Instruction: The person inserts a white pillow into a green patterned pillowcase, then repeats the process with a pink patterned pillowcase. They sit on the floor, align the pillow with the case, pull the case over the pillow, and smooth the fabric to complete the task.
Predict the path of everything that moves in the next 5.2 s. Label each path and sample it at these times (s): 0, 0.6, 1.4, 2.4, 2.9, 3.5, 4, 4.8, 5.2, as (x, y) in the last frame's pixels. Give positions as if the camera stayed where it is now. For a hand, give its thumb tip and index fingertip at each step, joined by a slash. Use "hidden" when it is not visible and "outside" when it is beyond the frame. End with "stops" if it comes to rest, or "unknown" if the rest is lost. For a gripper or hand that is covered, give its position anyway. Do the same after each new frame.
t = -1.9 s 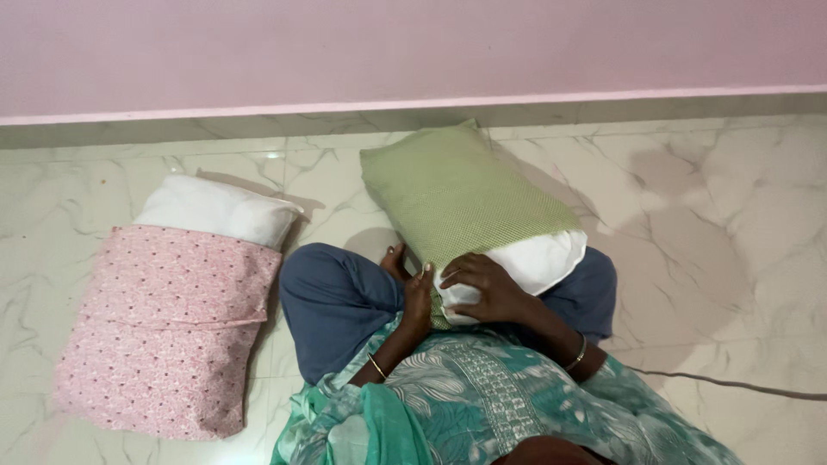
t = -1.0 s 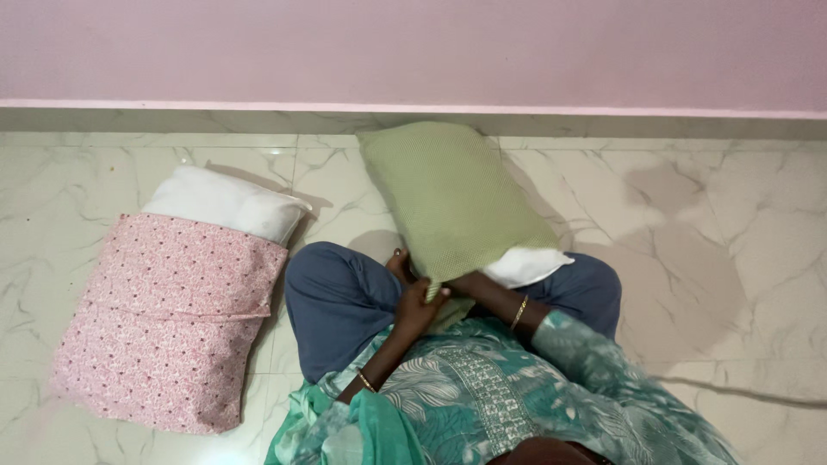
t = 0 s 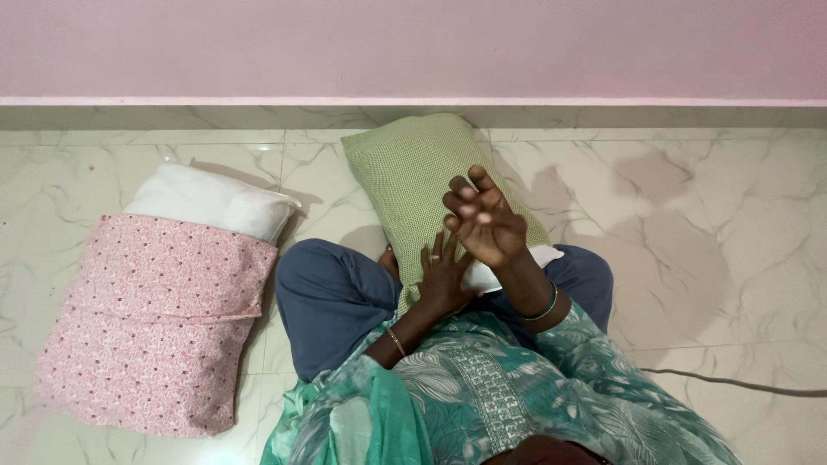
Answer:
green patterned pillowcase: (430, 194) (431, 193) (434, 200) (461, 207) (463, 221) (468, 222) (470, 224) (454, 227) (493, 224)
white pillow: (483, 276) (473, 260) (470, 266) (523, 264) hidden hidden hidden hidden hidden
left hand: (475, 292)/(473, 247) (418, 269)/(442, 234) (434, 305)/(432, 287) (511, 280)/(539, 261) (510, 293)/(524, 275) (421, 273)/(411, 275) (414, 259)/(407, 263) (420, 261)/(392, 226) (450, 253)/(428, 218)
right hand: (479, 222)/(473, 178) (497, 248)/(512, 207) (458, 311)/(454, 297) (561, 264)/(556, 267) (536, 263)/(546, 272) (538, 256)/(550, 258) (534, 265)/(545, 266) (515, 234)/(519, 217) (558, 238)/(564, 221)

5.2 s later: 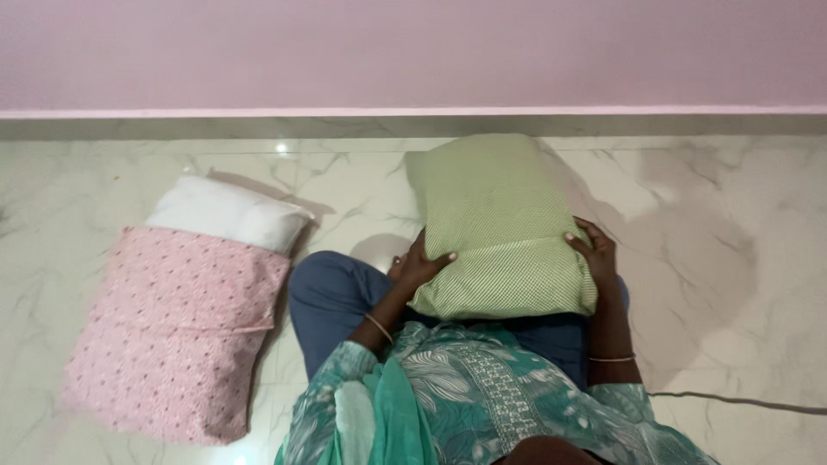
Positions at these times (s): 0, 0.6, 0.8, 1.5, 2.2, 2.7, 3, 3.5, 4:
green patterned pillowcase: (500, 226) (741, 255) (735, 280) (733, 265) stops
pink patterned pillowcase: (178, 331) (178, 331) (178, 331) (178, 331) (364, 177) (467, 165) (469, 156) (485, 161) (484, 166)
white pillow: (226, 213) (226, 213) (226, 213) (226, 213) (439, 158) (563, 161) (563, 162) (575, 207) hidden
left hand: (457, 256)/(436, 221) (672, 277)/(662, 228) (651, 303)/(659, 278) (242, 278)/(162, 286) (340, 233)/(311, 199) (416, 201)/(384, 172) (416, 201)/(382, 186) (415, 200)/(391, 186) (390, 196)/(366, 189)
right hand: (567, 240)/(573, 223) (817, 300)/(821, 293) (815, 325)/(809, 318) (549, 203)/(548, 193) (505, 233)/(506, 223) (542, 197)/(580, 181) (467, 218)/(482, 189) (593, 166)/(597, 161) (593, 206)/(601, 201)

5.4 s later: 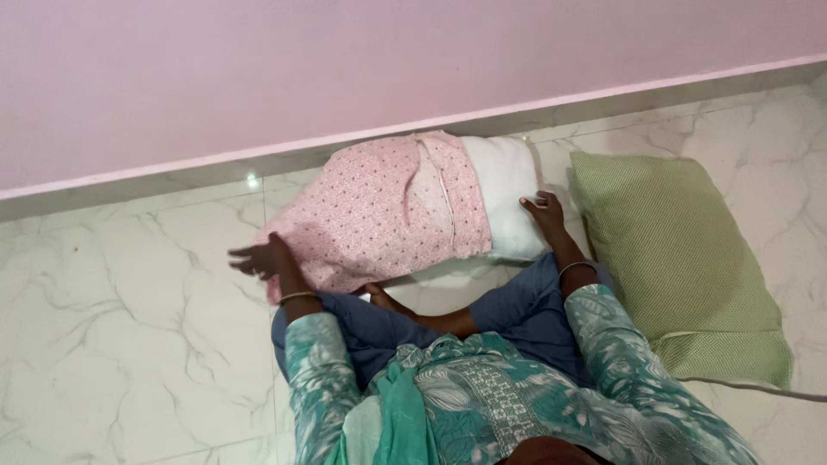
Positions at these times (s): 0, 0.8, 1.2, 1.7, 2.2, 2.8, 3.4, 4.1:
pink patterned pillowcase: (384, 213) (381, 229) (358, 236) (349, 234) (348, 230) (343, 231) (341, 231) (333, 235)
white pillow: (504, 194) (546, 181) (576, 207) (570, 215) (612, 196) (546, 254) (555, 255) (544, 260)
left hand: (271, 231)/(227, 250) (371, 252)/(342, 234) (352, 257)/(323, 226) (433, 246)/(420, 228) (446, 273)/(441, 249) (400, 267)/(383, 257) (397, 269)/(386, 266) (411, 264)/(408, 263)
right hand: (517, 196)/(536, 189) (600, 182)/(616, 166) (659, 215)/(686, 203) (520, 214)/(523, 151) (560, 173)/(587, 155) (508, 225)/(508, 211) (502, 238)/(487, 206) (479, 239)/(463, 226)

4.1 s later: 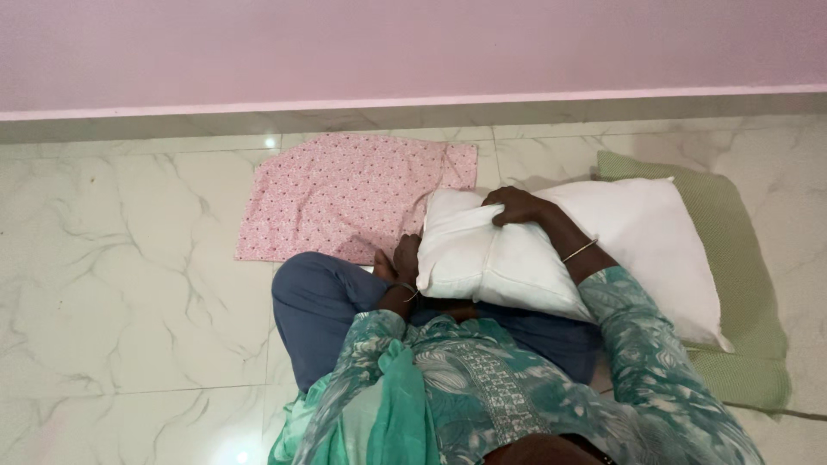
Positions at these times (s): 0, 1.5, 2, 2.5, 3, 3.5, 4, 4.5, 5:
pink patterned pillowcase: (353, 198) (359, 204) (359, 204) (357, 204) (326, 198) (396, 175) (391, 166) (391, 174) (412, 182)
white pillow: (562, 252) (566, 219) (553, 221) (546, 221) (538, 224) (541, 228) (519, 247) (528, 244) (526, 252)
left hand: (426, 238)/(423, 237) (446, 254)/(453, 223) (450, 273)/(420, 229) (431, 254)/(420, 233) (426, 135)/(421, 136) (474, 205)/(437, 185) (409, 221)/(401, 219) (418, 210)/(425, 216) (426, 248)/(417, 226)
right hand: (498, 222)/(484, 208) (443, 230)/(428, 210) (467, 161)/(460, 143) (502, 192)/(511, 165) (457, 228)/(455, 185) (504, 157)/(510, 161) (521, 165)/(545, 137) (435, 240)/(422, 208) (451, 226)/(437, 221)

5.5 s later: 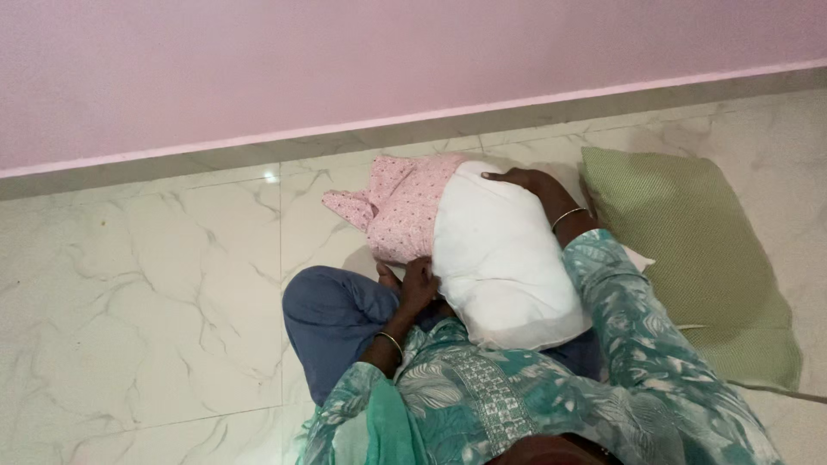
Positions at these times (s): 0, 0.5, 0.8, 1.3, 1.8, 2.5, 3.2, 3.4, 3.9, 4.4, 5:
pink patterned pillowcase: (401, 207) (343, 211) (395, 210) (422, 185) (422, 186) (416, 190) (393, 187) (352, 189) (351, 199) (411, 187) (410, 189)
white pillow: (507, 258) (482, 274) (493, 297) (485, 267) (504, 260) (512, 251) (485, 267) (468, 274) (450, 281) (482, 270) (471, 268)
left hand: (437, 276)/(429, 257) (400, 177)/(394, 176) (533, 224)/(539, 218) (416, 246)/(430, 245) (416, 242)/(419, 237) (446, 268)/(423, 250) (418, 254)/(410, 241) (446, 220)/(429, 182) (448, 197)/(438, 201) (493, 259)/(480, 231) (405, 255)/(411, 261)
right hand: (483, 191)/(494, 183) (431, 246)/(417, 203) (436, 240)/(433, 213) (491, 211)/(497, 198) (456, 240)/(455, 212) (443, 265)/(431, 259) (474, 231)/(479, 190) (444, 263)/(445, 203) (444, 282)/(434, 249) (508, 228)/(509, 217) (481, 229)/(486, 208)

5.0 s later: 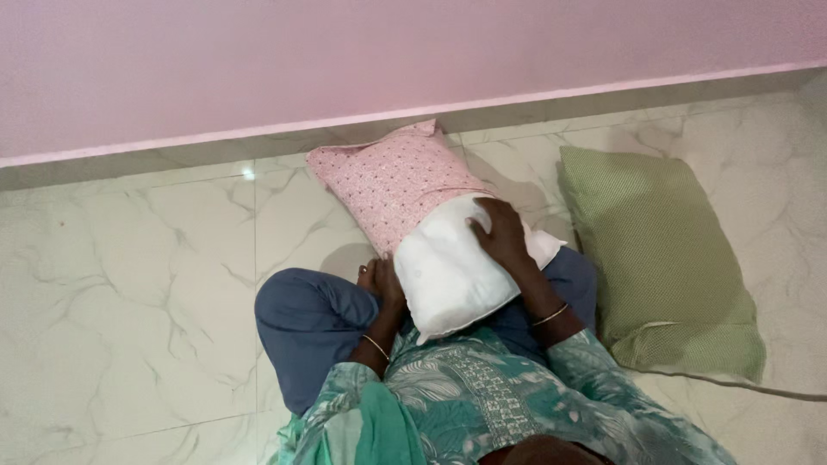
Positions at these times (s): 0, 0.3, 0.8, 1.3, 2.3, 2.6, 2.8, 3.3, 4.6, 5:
pink patterned pillowcase: (398, 181) (400, 180) (390, 202) (385, 198) (291, 227) (325, 222) (350, 218) (412, 185) (406, 193) (415, 194)
white pillow: (459, 262) (487, 250) (492, 246) (481, 253) (418, 274) (454, 263) (425, 290) (466, 272) (455, 278) (481, 270)
left hand: (392, 249)/(398, 254) (401, 246)/(405, 257) (443, 304)/(427, 298) (446, 311)/(427, 293) (410, 225)/(380, 196) (457, 224)/(451, 227) (516, 264)/(520, 252) (501, 261)/(494, 231) (409, 268)/(405, 265) (409, 266)/(390, 257)
right hand: (471, 224)/(476, 202) (424, 295)/(410, 257) (425, 288)/(407, 262) (520, 236)/(558, 222) (440, 319)/(421, 289) (440, 283)/(441, 260) (455, 270)/(459, 253) (504, 234)/(502, 228) (497, 247)/(507, 238) (458, 338)/(437, 277)

